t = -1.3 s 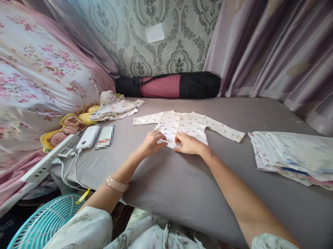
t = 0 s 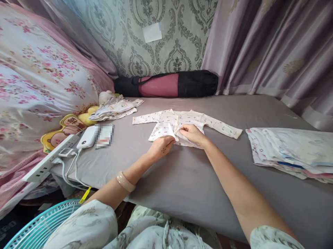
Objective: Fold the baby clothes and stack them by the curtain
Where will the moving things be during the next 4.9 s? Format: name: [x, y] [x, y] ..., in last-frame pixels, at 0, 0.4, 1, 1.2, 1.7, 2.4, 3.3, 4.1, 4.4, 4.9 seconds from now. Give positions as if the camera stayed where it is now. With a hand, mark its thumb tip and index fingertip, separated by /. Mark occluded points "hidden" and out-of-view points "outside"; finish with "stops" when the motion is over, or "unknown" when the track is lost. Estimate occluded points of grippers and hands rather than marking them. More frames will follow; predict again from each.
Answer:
left hand: [174, 141]/[176, 143] [178, 153]/[176, 157] [158, 132]/[155, 134] [156, 134]/[152, 136] [155, 122]/[156, 124] [169, 124]/[171, 119] [173, 132]/[168, 124] [166, 132]/[166, 126] [175, 132]/[177, 127] [189, 138]/[189, 130]
right hand: [180, 132]/[178, 134] [174, 143]/[179, 148] [169, 137]/[169, 130] unknown

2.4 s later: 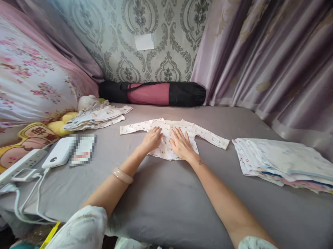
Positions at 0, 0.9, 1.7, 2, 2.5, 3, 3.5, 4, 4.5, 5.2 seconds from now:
left hand: [160, 134]/[162, 129] [165, 143]/[159, 134] [157, 143]/[157, 136] [167, 143]/[169, 137] [181, 150]/[181, 141] [183, 149]/[182, 142] [191, 131]/[195, 128] [197, 136]/[195, 125] [198, 139]/[196, 125] unknown
right hand: [170, 140]/[171, 131] [182, 146]/[185, 136] [183, 147]/[185, 139] [186, 142]/[184, 137] [223, 142]/[221, 138] [223, 125]/[223, 125] [225, 120]/[224, 119] [222, 112]/[219, 114] [207, 111]/[203, 114] [176, 118]/[172, 120]

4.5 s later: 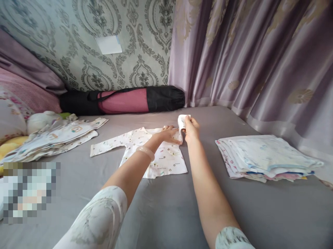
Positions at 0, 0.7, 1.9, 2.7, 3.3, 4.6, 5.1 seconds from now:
right hand: [186, 115]/[183, 118] [156, 127]/[152, 129] unknown

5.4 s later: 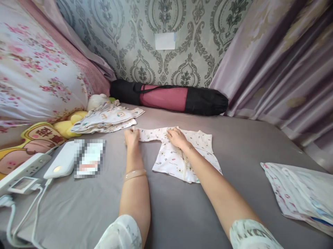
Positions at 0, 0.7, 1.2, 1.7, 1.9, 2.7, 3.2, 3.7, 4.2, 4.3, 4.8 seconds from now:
left hand: [139, 131]/[138, 132] [143, 113]/[142, 118] [166, 112]/[164, 117] [179, 121]/[181, 125] [168, 127]/[170, 124] [170, 139]/[175, 129] [181, 137]/[181, 133] [181, 136]/[182, 132] [183, 138]/[179, 132] [183, 138]/[180, 132] [178, 135]/[174, 131]
right hand: [168, 134]/[167, 133] [160, 142]/[165, 128] [184, 130]/[181, 132] [196, 129]/[188, 132] [189, 134]/[188, 132] [198, 140]/[197, 129] [184, 142]/[183, 134] [185, 140]/[184, 133] unknown

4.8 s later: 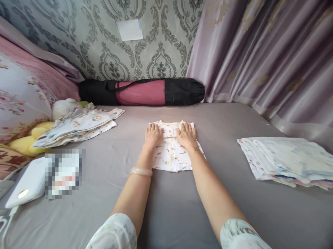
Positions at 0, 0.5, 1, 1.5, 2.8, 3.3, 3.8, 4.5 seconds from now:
left hand: [161, 129]/[157, 125] [161, 129]/[158, 126] [167, 131]/[165, 125] [167, 131]/[165, 126] [147, 168]/[149, 158] [140, 170]/[151, 163] [142, 168]/[150, 167] [147, 161]/[153, 158]
right hand: [178, 128]/[183, 123] [179, 128]/[183, 123] [170, 132]/[168, 126] [170, 131]/[170, 125] [203, 163]/[197, 154] [206, 170]/[201, 158] [206, 163]/[199, 162] [201, 161]/[193, 158]

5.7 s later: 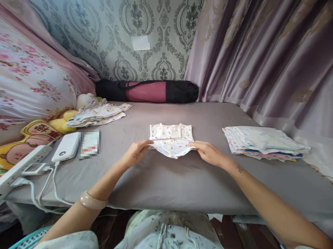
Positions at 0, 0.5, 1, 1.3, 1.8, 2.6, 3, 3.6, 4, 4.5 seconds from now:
white patterned baby shirt: [171, 140] [172, 133] stops
left hand: [149, 146]/[154, 144] [152, 129]/[156, 126] [152, 127]/[154, 126] [151, 125]/[150, 126] [152, 123]/[151, 122] [170, 127]/[172, 127] [167, 126]/[169, 123] [170, 132]/[171, 127] stops
right hand: [200, 149]/[186, 147] [193, 132]/[185, 126] [190, 128]/[186, 126] [192, 127]/[192, 124] [192, 124]/[191, 122] [177, 127]/[173, 124] [179, 125]/[174, 122] [172, 132]/[170, 125] stops

